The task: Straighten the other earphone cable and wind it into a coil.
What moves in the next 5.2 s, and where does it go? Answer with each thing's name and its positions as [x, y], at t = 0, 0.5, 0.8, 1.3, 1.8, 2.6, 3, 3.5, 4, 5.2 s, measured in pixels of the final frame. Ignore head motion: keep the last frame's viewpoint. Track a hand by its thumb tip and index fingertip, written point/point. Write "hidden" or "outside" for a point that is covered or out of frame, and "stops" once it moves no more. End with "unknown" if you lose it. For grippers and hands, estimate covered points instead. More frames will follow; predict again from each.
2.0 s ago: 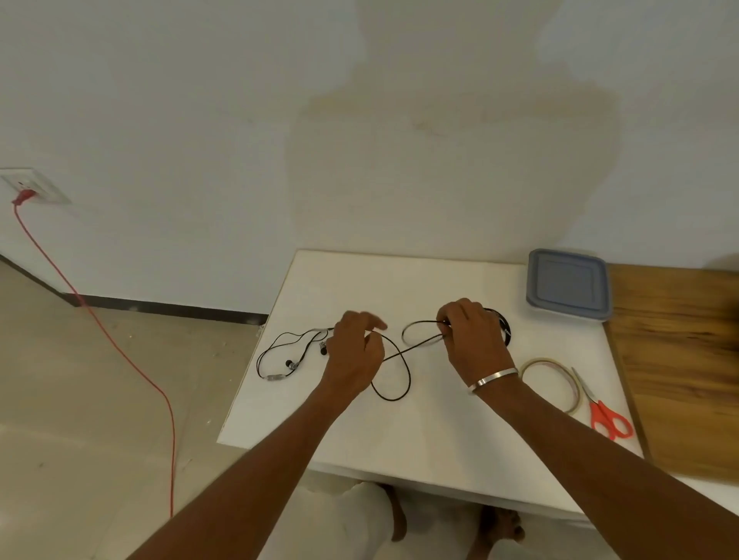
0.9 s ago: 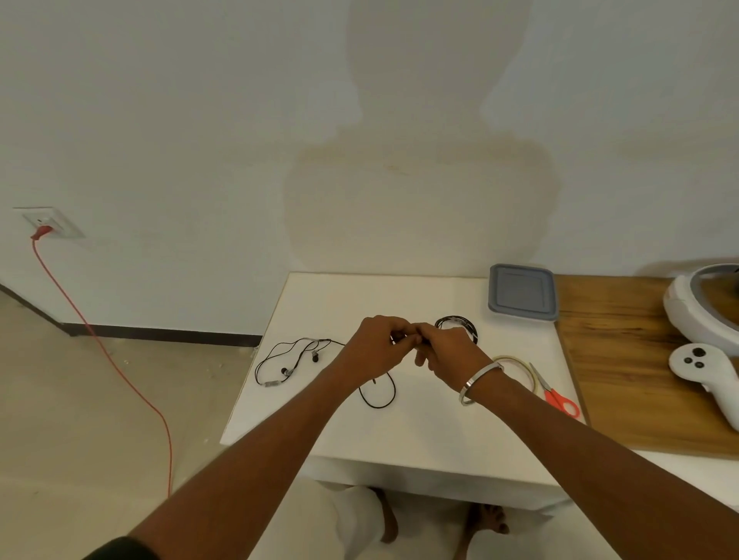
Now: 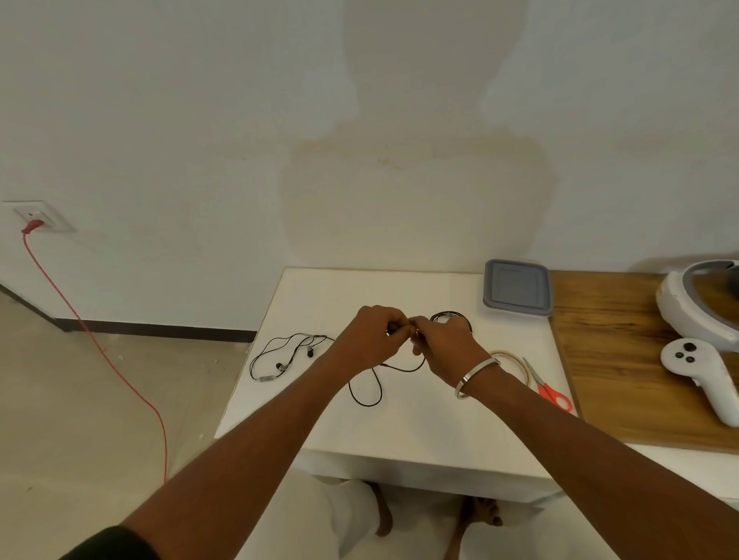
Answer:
black wired earphones with silver inline remote: [381, 358] [390, 336] [392, 334] [391, 340] [401, 335] [406, 327] [405, 332] [403, 330] [403, 327] [399, 316]
left hand: [409, 326]/[408, 333] [395, 331]/[391, 344] [389, 330]/[388, 342] [400, 330]/[397, 337] [392, 330]/[387, 340] [398, 326]/[394, 343] [398, 327]/[394, 341] [402, 327]/[395, 343] [385, 326]/[378, 343] [383, 323]/[385, 334]
right hand: [421, 338]/[409, 332] [460, 336]/[438, 328] [462, 351]/[456, 341] [412, 334]/[406, 329] [446, 346]/[450, 343] [444, 321]/[441, 318] [418, 355]/[423, 312] [422, 332]/[409, 325] [468, 328]/[460, 321] [445, 312]/[436, 315]

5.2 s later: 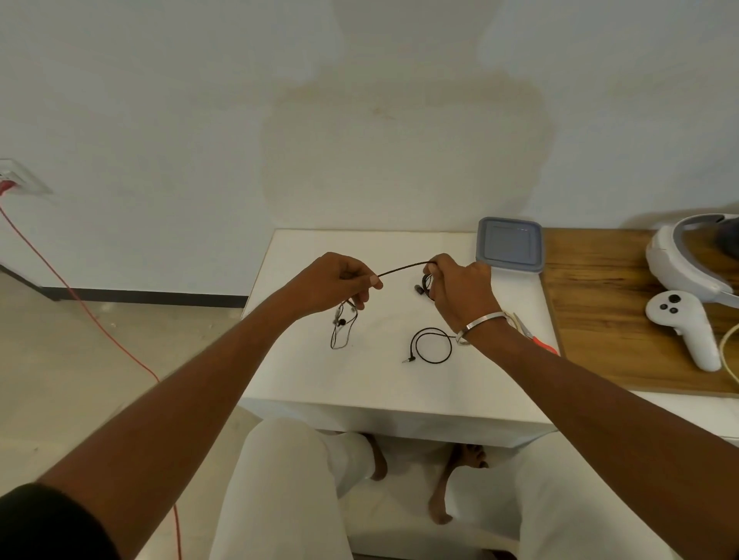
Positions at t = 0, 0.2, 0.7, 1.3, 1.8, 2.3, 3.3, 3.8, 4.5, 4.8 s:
black wired earphones with silver inline remote: [393, 271] [389, 271] [389, 282] [387, 287] [390, 272] [391, 300] [399, 278] [395, 296] [401, 282] [398, 290]
left hand: [376, 278]/[378, 289] [379, 275]/[385, 283] [387, 287]/[388, 290] [373, 307]/[384, 297] [334, 284]/[347, 271] [288, 290]/[304, 276] [377, 283]/[381, 291] [393, 293]/[395, 302] [375, 291]/[379, 307] [379, 286]/[384, 302]
right hand: [438, 266]/[429, 270] [424, 293]/[414, 265] [402, 274]/[393, 276] [423, 266]/[413, 270] [457, 269]/[447, 275] [464, 288]/[463, 293] [432, 278]/[423, 288] [385, 315]/[383, 282] [448, 269]/[441, 273] [429, 304]/[431, 270]

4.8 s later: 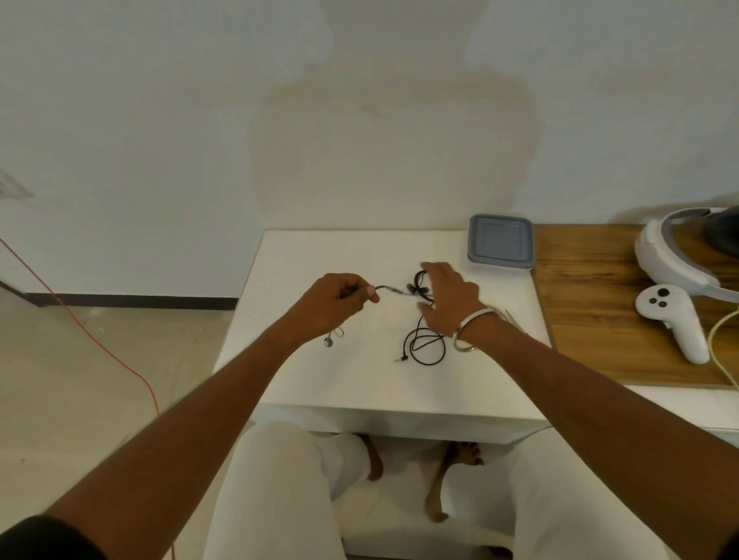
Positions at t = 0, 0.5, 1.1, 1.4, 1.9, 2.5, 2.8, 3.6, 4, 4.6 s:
black wired earphones with silver inline remote: [390, 290] [381, 290] [390, 306] [384, 309] [386, 322] [385, 324] stops
left hand: [371, 286]/[377, 302] [372, 293]/[376, 307] [367, 297]/[380, 306] [377, 303]/[384, 311] [363, 293]/[362, 295] [356, 294]/[375, 282] [359, 286]/[364, 274] [374, 301]/[375, 294] [368, 302]/[371, 295] [365, 300]/[369, 300]
right hand: [422, 303]/[423, 269] [397, 272]/[391, 277] [433, 297]/[423, 277] [386, 307]/[368, 293] [391, 296]/[390, 299] [386, 292]/[383, 293] [392, 280]/[387, 285] [396, 297]/[377, 288] [395, 303]/[377, 291] [384, 309]/[376, 293]

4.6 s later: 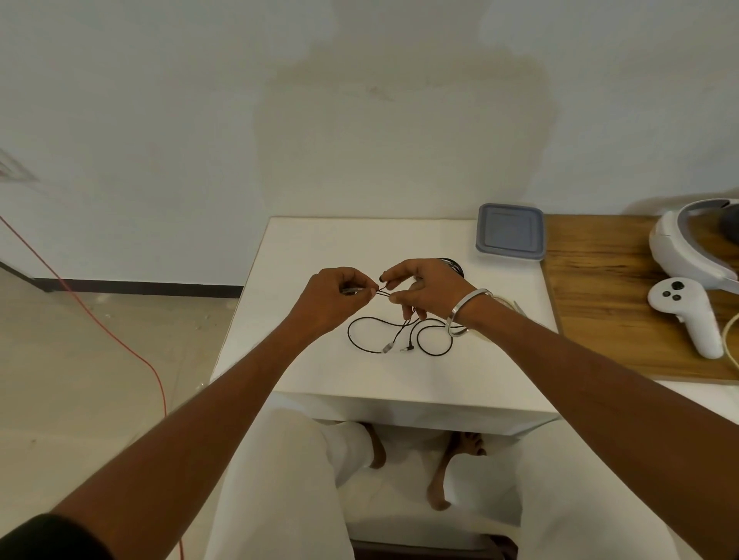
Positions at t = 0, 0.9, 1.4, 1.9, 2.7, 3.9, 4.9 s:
left hand: [372, 288]/[376, 288] [373, 291]/[379, 279] [370, 291]/[381, 274] [364, 287]/[373, 273] [379, 303]/[383, 310] [382, 287]/[373, 315] [372, 313]/[381, 301]
right hand: [391, 298]/[383, 282] [395, 291]/[388, 289] [395, 287]/[396, 283] [385, 297]/[378, 297] [390, 285]/[390, 296] [390, 312]/[392, 314] [404, 280]/[398, 281]

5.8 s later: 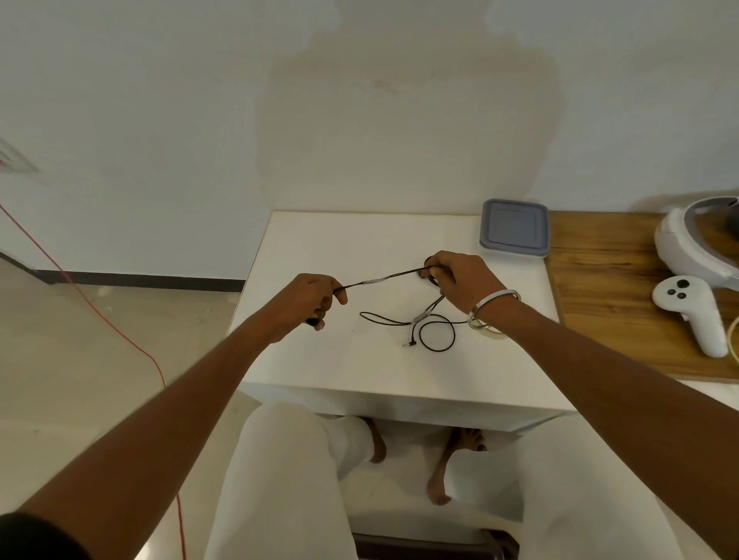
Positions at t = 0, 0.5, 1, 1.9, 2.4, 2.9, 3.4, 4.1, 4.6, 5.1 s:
black wired earphones with silver inline remote: [398, 306] [395, 306] [393, 304] [388, 314] [379, 323] [383, 317] [388, 313] [390, 313] [373, 302] [365, 300]
left hand: [326, 293]/[345, 304] [358, 311]/[362, 331] [361, 253]/[388, 257] [344, 233]/[371, 229] [348, 252]/[367, 253] [381, 291]/[392, 304] [374, 296]/[384, 309] [385, 302]/[399, 322] [363, 255]/[391, 255] [363, 246]/[387, 242]
right hand: [437, 266]/[427, 269] [440, 261]/[428, 265] [420, 289]/[412, 301] [397, 327]/[393, 343] [388, 332]/[387, 349] [386, 320]/[381, 330] [395, 325]/[389, 323] [390, 293]/[389, 299] [390, 307]/[383, 321] [368, 331]/[364, 348]

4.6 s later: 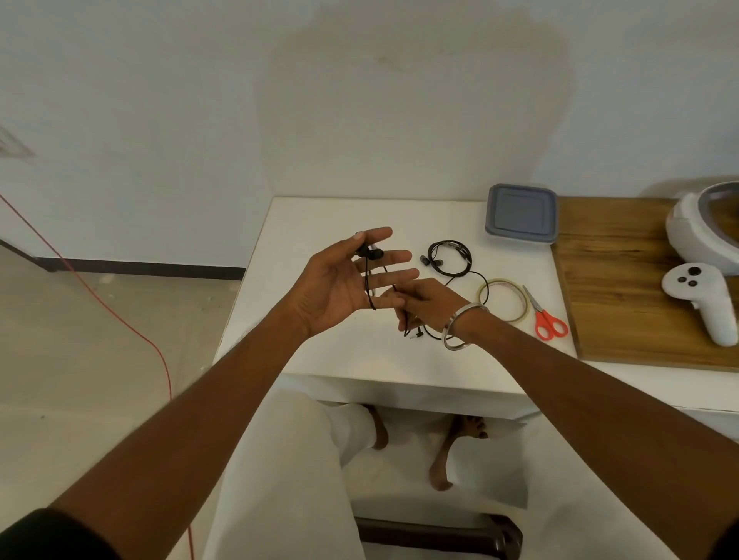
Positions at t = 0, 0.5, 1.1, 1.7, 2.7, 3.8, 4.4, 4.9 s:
black wired earphones with silver inline remote: [376, 289] [368, 288] [384, 301] [381, 305] [373, 285] [381, 309] [386, 267] [372, 276]
left hand: [366, 241]/[395, 241] [367, 231]/[391, 228] [380, 283]/[387, 304] [384, 283]/[393, 312] [390, 254]/[407, 252] [391, 291]/[412, 314] [380, 227]/[417, 222] [386, 249]/[406, 244]
right hand: [394, 294]/[387, 309] [371, 319]/[367, 336] [386, 292]/[381, 305] [392, 274]/[393, 280] [379, 309]/[373, 321] [402, 274]/[406, 289] [400, 286]/[403, 313] [381, 305]/[379, 325]

